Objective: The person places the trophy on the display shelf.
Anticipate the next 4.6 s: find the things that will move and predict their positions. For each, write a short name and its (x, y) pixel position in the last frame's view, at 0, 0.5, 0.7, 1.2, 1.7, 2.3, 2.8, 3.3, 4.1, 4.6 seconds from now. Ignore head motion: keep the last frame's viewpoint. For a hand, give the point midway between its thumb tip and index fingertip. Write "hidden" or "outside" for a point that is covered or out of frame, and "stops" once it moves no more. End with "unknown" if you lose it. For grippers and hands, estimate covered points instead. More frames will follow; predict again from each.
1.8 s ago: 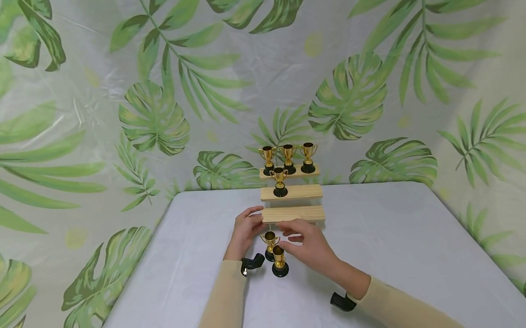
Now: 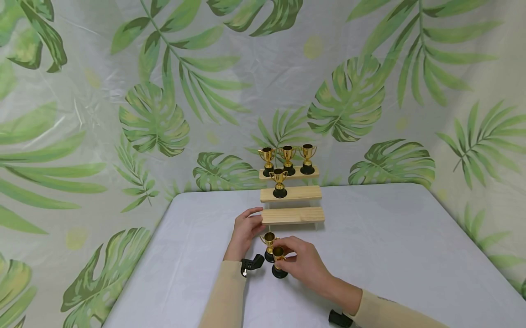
small gold trophy with black base: (279, 262) (282, 263) (283, 262) (288, 260) (292, 255) (296, 251) (300, 244) (301, 238) (305, 228) (306, 222)
right hand: (278, 254) (281, 253) (282, 252) (287, 250) (292, 245) (296, 239) (301, 233) (302, 228) (306, 219) (306, 213)

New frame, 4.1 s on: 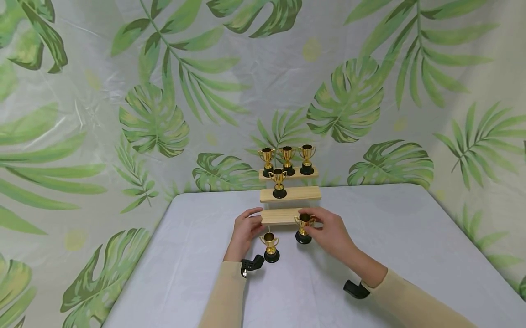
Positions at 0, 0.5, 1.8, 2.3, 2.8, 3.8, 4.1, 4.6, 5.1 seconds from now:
small gold trophy with black base: (304, 229) (305, 222) (305, 200) (303, 191) (303, 183) stops
right hand: (305, 219) (306, 213) (306, 190) (304, 181) (303, 174) (301, 172) (300, 172) (300, 172) (305, 168)

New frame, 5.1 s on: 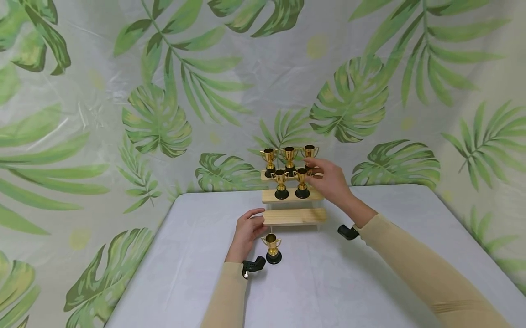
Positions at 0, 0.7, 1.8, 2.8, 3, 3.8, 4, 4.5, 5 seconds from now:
right hand: (307, 169) (312, 172) (302, 198) (289, 218) (285, 224) (274, 236) (272, 237) (272, 240) (272, 241)

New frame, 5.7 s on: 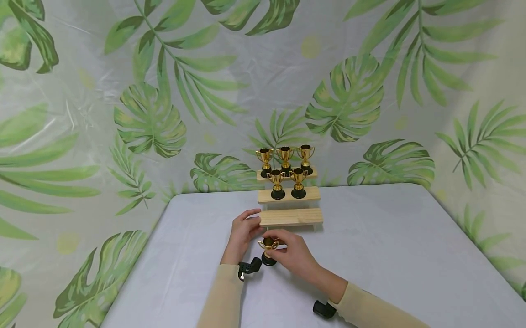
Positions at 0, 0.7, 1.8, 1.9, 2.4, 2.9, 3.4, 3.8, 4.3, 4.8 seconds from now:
small gold trophy with black base: (269, 251) (274, 249) (277, 248) (278, 247) (279, 243) (282, 236) (284, 231) (285, 228) (286, 220) (286, 215)
right hand: (268, 242) (272, 238) (276, 237) (276, 236) (278, 232) (281, 227) (283, 222) (284, 218) (285, 211) (287, 206)

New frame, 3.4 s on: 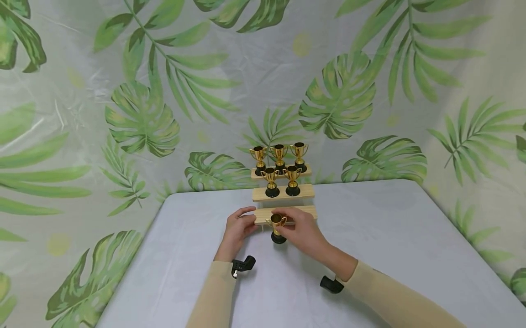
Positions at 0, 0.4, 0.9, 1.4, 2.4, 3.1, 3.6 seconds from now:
small gold trophy with black base: (278, 229) (278, 226) (279, 218) (280, 213) (283, 206) stops
right hand: (277, 220) (278, 216) (279, 209) (281, 204) (283, 197) stops

